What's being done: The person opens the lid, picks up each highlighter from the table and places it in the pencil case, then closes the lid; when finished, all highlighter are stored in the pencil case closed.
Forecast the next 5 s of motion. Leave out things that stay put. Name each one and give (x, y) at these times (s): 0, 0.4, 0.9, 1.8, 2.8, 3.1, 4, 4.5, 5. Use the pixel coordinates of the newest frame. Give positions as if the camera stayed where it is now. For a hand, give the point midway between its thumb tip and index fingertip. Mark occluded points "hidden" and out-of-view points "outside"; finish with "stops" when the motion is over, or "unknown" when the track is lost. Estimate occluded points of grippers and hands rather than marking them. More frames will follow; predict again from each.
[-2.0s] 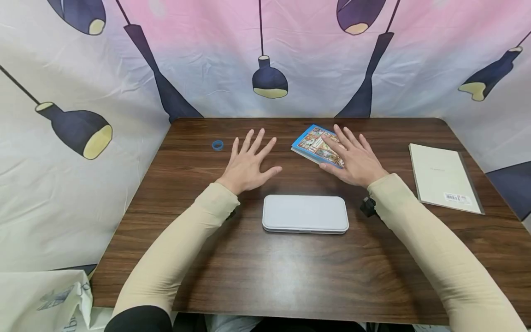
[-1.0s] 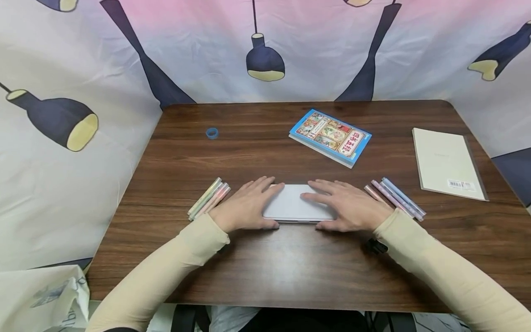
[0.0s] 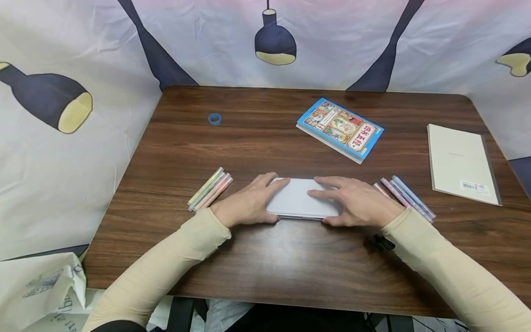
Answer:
white pencil case: (302, 198) (301, 198) (301, 198) (308, 203) (312, 192) stops
right hand: (311, 208) (312, 207) (312, 206) (319, 201) (319, 150) (314, 151) (313, 151) (337, 151) (379, 180)

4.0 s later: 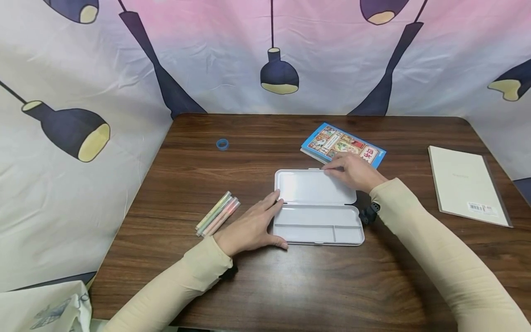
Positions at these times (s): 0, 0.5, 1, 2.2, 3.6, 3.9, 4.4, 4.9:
peach-pink highlighter: (406, 229) (406, 229) (406, 229) (410, 233) (405, 230) (405, 229) (404, 218) (378, 213)
right hand: (318, 172) (341, 171) (385, 200) (406, 238) (404, 238) (406, 237) (405, 227) (377, 217)

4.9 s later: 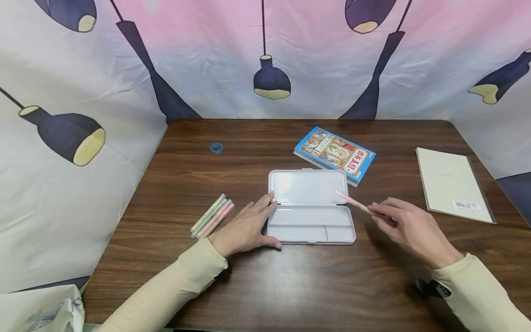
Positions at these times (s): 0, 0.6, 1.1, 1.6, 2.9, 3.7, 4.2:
peach-pink highlighter: (364, 208) (314, 210) (300, 213) (298, 214) stops
right hand: (366, 216) (321, 217) (299, 219) (298, 218) (298, 218) (306, 218) (355, 214)

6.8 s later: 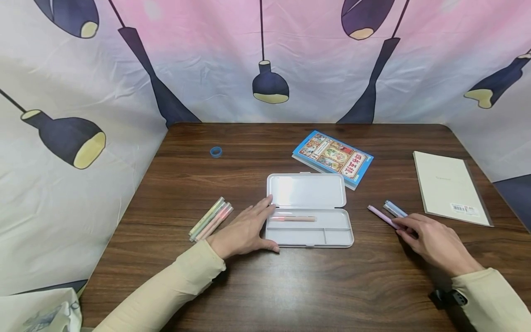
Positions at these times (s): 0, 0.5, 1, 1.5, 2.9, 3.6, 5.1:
lilac highlighter: (390, 222) (381, 210) (335, 208) (303, 213) (294, 219) stops
right hand: (391, 228) (381, 218) (336, 214) (306, 220) (292, 224) (291, 223) (304, 223)

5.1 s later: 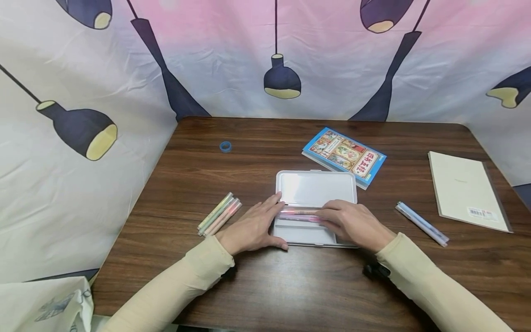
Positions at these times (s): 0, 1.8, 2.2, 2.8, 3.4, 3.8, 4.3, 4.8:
gray highlighter: (421, 226) (421, 226) (421, 226) (420, 227) (419, 226) (419, 226) (417, 218) (393, 207)
right hand: (313, 222) (422, 227) (420, 228) (417, 230) (417, 230) (418, 230) (418, 224) (391, 212)

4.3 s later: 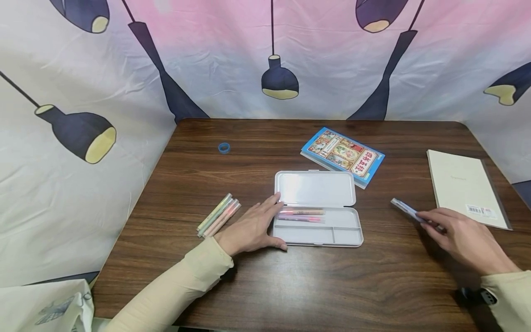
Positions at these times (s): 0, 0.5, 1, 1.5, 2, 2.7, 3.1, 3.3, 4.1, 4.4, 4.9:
gray highlighter: (416, 217) (391, 206) (350, 203) (307, 209) (299, 220) stops
right hand: (417, 223) (389, 211) (346, 206) (315, 217) (299, 225) (297, 226) (297, 224) (297, 224) (298, 223) (307, 222) (356, 208)

